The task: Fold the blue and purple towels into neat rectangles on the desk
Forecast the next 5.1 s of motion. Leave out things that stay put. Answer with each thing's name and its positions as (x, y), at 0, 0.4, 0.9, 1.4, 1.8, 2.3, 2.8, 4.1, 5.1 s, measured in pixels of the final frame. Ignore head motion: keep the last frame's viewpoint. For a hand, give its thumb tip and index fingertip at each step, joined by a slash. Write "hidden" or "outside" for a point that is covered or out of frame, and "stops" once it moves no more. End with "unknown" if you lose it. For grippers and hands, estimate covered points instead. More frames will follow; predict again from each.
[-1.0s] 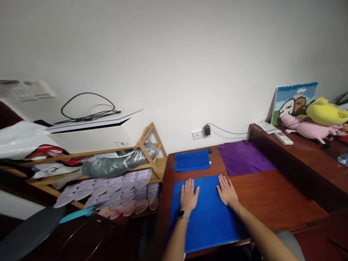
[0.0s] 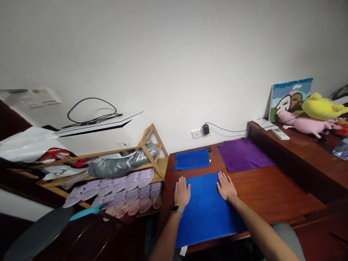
left hand: (190, 184)/(186, 177) (211, 184)/(208, 176) (183, 188)/(179, 180) (204, 181)/(201, 173) (201, 184)/(198, 176) unknown

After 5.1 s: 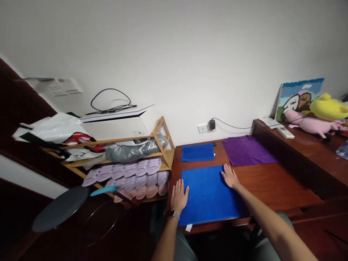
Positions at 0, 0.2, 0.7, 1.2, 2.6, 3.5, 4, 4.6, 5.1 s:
blue towel folded into a square: (209, 194) (209, 194) (209, 194) (209, 194) (209, 194) (226, 204) (262, 168) (249, 145) (247, 148)
left hand: (188, 188)/(184, 179) (188, 187)/(184, 179) (212, 186)/(209, 175) (192, 192)/(187, 182) (181, 205)/(180, 193) (179, 206)/(181, 197) (223, 146)/(219, 143) (235, 160)/(239, 160) (187, 174)/(188, 171)
right hand: (223, 172)/(225, 166) (226, 183)/(227, 174) (226, 186)/(227, 177) (227, 186)/(227, 177) (227, 192)/(227, 182) (278, 201)/(268, 191) (293, 137)/(288, 138) (277, 154)/(272, 150) (230, 167)/(226, 168)

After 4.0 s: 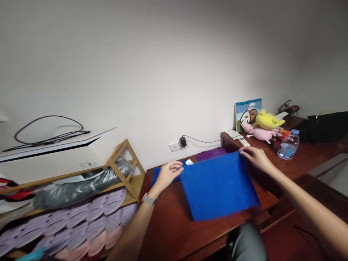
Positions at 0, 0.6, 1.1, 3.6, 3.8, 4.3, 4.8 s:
blue towel folded into a square: (219, 186) (217, 161) (216, 164) stops
long blue towel: (158, 175) (158, 175) (158, 175) (172, 194) (182, 209) (187, 221) (189, 225)
left hand: (184, 168)/(182, 165) (206, 178)/(210, 177) (158, 205)/(159, 201) (88, 216)/(88, 207) (111, 249)/(111, 247) outside outside
right hand: (240, 152)/(239, 152) (242, 164)/(238, 161) (203, 187)/(200, 188) (246, 167)/(246, 161) (248, 194)/(246, 188) (250, 211)/(248, 208) (238, 201)/(236, 199)

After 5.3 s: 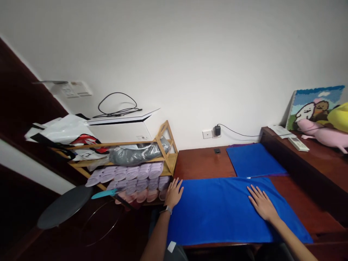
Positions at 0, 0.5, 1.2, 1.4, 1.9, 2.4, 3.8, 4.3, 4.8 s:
right hand: (250, 200)/(248, 189) (199, 189)/(198, 179) (266, 189)/(266, 182) (248, 183)/(247, 175) (224, 189)/(223, 180) (268, 187)/(270, 180) (254, 182)/(254, 174) (240, 187)/(239, 178) (267, 185)/(266, 178)

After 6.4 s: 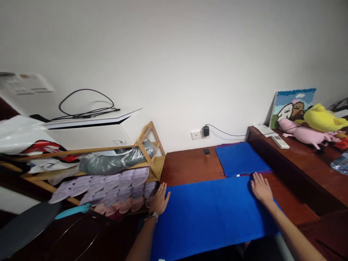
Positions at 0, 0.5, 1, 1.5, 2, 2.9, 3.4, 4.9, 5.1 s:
left hand: (169, 192)/(167, 183) (169, 192)/(167, 182) (175, 196)/(174, 184) (188, 217)/(189, 203) (176, 219)/(177, 205) (169, 219)/(170, 207) (173, 197)/(170, 187) stops
right hand: (251, 181)/(252, 174) (233, 187)/(233, 179) (231, 193)/(230, 183) (241, 205)/(239, 193) (238, 203)/(236, 190) (266, 198)/(264, 189) (236, 186)/(234, 177) (258, 183)/(258, 175) (242, 181)/(240, 173)

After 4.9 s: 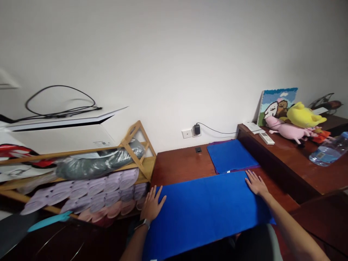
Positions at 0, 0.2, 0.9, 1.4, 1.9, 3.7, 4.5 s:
long blue towel: (203, 212) (203, 212) (203, 212) (203, 212) (203, 212) (211, 210) (175, 244)
left hand: (165, 196)/(161, 186) (165, 197)/(161, 187) (163, 196)/(161, 186) (164, 196)/(161, 187) (168, 196)/(168, 186) (284, 228)/(289, 222) (183, 252)/(184, 248)
right hand: (247, 179)/(247, 171) (231, 178)/(230, 170) (233, 182)/(233, 174) (246, 180)/(247, 173) (187, 194)/(187, 183) (249, 171)/(247, 171) (186, 171)/(183, 170)

